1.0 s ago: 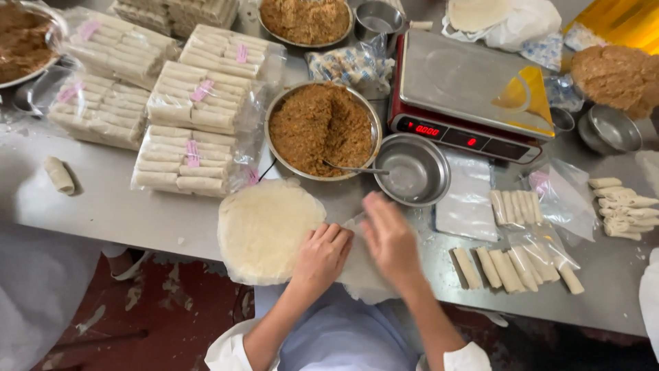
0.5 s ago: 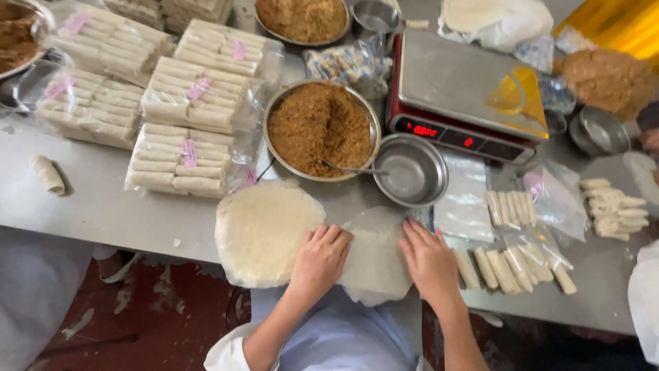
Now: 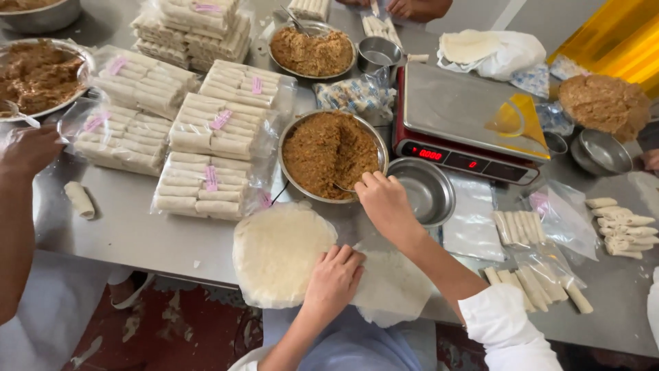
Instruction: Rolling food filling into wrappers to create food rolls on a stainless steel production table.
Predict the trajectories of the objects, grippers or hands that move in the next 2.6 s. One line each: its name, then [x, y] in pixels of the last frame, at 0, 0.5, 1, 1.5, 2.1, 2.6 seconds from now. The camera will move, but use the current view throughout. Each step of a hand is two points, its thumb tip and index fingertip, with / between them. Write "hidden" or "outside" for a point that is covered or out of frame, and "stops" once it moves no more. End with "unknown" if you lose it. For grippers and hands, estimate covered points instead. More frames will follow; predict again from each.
metal fork: [348, 189] [356, 183] [365, 177] [412, 266] [408, 287] [437, 278]
small portion of brown filling: hidden hidden [334, 183] [382, 265] [383, 286] [389, 288]
left hand: [361, 267]/[360, 263] [363, 267]/[359, 262] [363, 268]/[360, 261] [372, 314]/[365, 294] [368, 307]/[374, 307] [369, 308]/[373, 306]
right hand: [374, 192]/[366, 196] [369, 145]/[366, 153] [378, 175]/[384, 179] [436, 271]/[422, 263] [444, 296]/[427, 284] [464, 290]/[450, 276]

